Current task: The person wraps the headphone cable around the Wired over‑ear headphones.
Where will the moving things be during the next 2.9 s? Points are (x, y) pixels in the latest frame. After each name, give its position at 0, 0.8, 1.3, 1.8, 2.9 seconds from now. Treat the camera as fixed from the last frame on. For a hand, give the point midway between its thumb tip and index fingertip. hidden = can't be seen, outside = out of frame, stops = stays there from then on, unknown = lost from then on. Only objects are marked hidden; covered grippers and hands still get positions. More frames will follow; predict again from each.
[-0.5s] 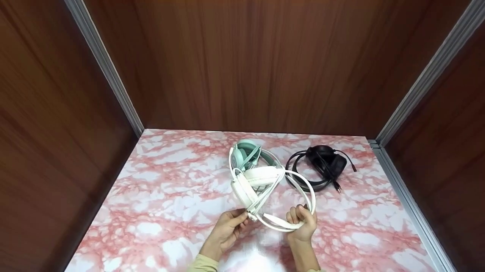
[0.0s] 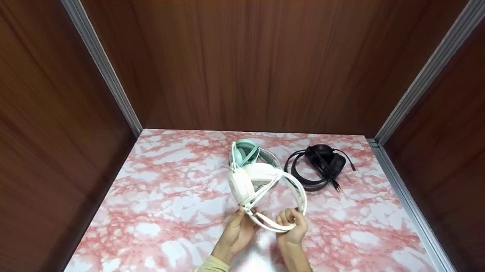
white over-ear headphones: (265, 194) (216, 179) (200, 169) stops
left hand: (251, 201) (195, 181) (182, 168) (187, 166) (187, 172)
right hand: (297, 213) (258, 223) (267, 239) (267, 241) (268, 244)

